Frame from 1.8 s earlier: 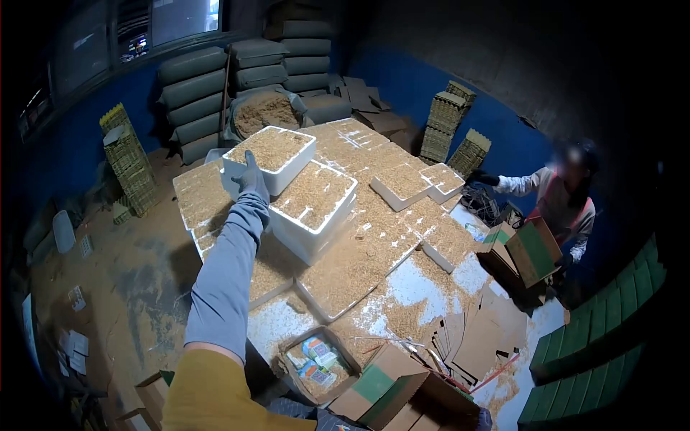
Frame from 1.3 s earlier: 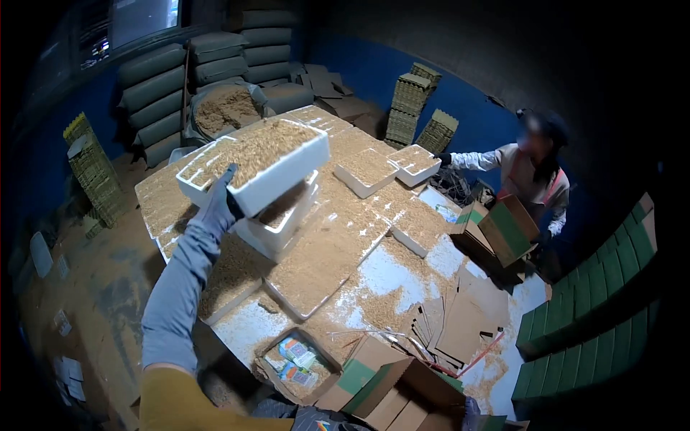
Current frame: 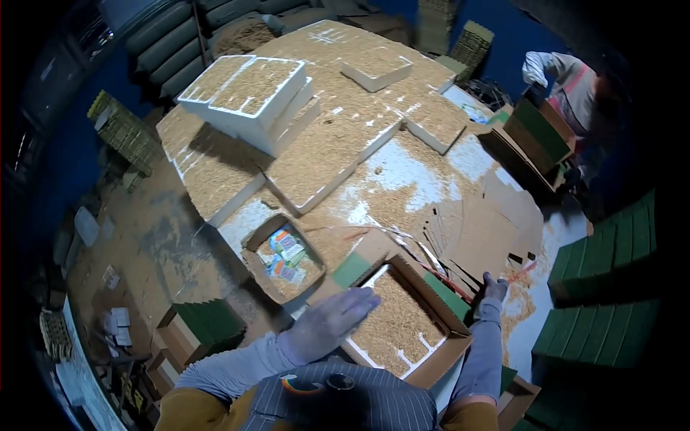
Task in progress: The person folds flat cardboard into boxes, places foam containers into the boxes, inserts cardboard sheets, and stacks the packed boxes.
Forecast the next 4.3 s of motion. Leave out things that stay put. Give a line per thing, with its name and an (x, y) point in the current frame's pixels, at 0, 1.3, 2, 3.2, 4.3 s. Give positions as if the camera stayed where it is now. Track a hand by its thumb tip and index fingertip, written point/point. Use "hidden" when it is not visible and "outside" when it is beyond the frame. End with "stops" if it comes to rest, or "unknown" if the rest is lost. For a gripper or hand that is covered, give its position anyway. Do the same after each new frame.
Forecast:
green and brown cardboard box: (404, 321) (400, 326) (399, 329) (504, 419) (514, 390)
green and brown cardboard box: (356, 267) (356, 267) (356, 267) (356, 267) (406, 317)
brown cardboard sheet: (487, 237) (398, 341) (401, 335) (503, 426) (516, 404)
left hand: (359, 316)/(366, 292) (371, 322)/(378, 317) (374, 311)/(369, 284) (490, 369)/(492, 349) (365, 349)/(387, 319)
right hand: (487, 274)/(495, 275) (399, 378)/(400, 376) (424, 364)/(439, 347) outside (441, 407)/(437, 401)

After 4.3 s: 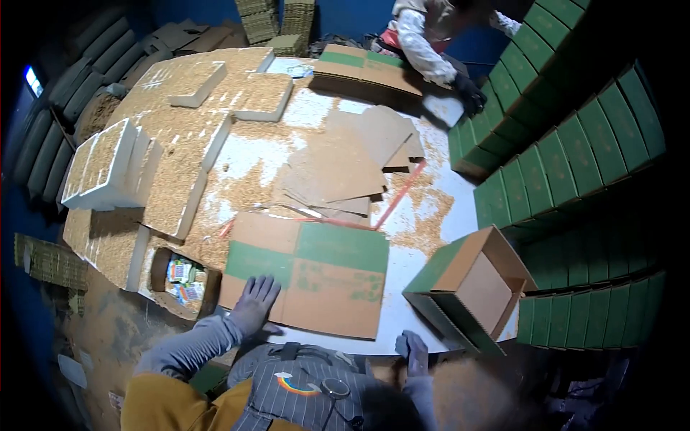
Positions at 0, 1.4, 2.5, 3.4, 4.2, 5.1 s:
white foam container of husks: (108, 159) (108, 159) (105, 157) (273, 268) (268, 279) (268, 279)
brown cardboard sheet: (343, 167) (343, 167) (343, 167) (343, 167) (353, 149) (401, 199)
left hand: (285, 323)/(284, 285) (274, 237)/(272, 198) (88, 170)/(96, 195) (209, 265)/(222, 244) (182, 270)/(175, 256) (175, 269)/(170, 259)
right hand: (414, 338)/(407, 334) (342, 330)/(340, 296) (356, 245)/(351, 251) (331, 226)/(318, 229) (362, 184)/(379, 172) (407, 276)/(415, 263)

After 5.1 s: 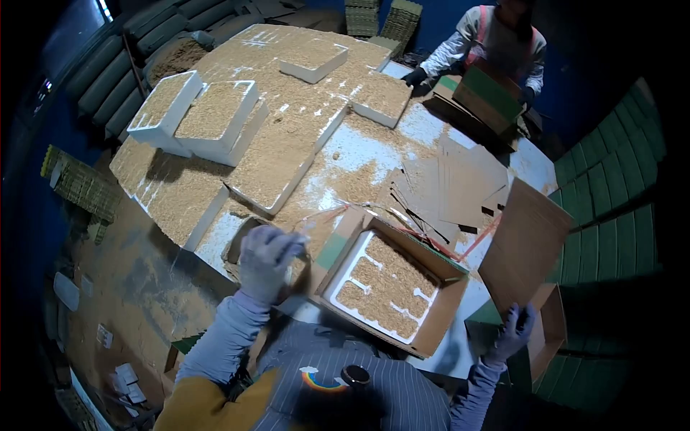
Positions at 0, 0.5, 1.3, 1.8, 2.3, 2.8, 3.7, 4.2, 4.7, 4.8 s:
green and brown cardboard box: (388, 282) (388, 282) (379, 281) (540, 425) (538, 340) (531, 328) (538, 321) stops
green and brown cardboard box: (332, 246) (332, 246) (332, 246) (332, 246) (332, 246) (332, 246) (399, 279) (406, 308) (412, 297) (409, 293)
brown cardboard sheet: (524, 248) (397, 298) (395, 288) (555, 417) (563, 345) (553, 333) (554, 344) stops
left hand: (302, 257)/(296, 244) (363, 283)/(361, 279) (362, 276)/(344, 248) (522, 292)/(514, 281) (513, 304)/(509, 301) (512, 303)/(507, 303) (386, 283)/(376, 271) (402, 309)/(435, 302) (419, 288)/(436, 249) (379, 333)/(408, 293)
right hand: (510, 309)/(516, 300) (402, 337)/(401, 334) (420, 304)/(429, 294) outside (554, 371)/(548, 362) (551, 360)/(546, 350) (463, 307)/(472, 282) (411, 330)/(416, 323) (455, 313)/(469, 287) (453, 303)/(461, 284)

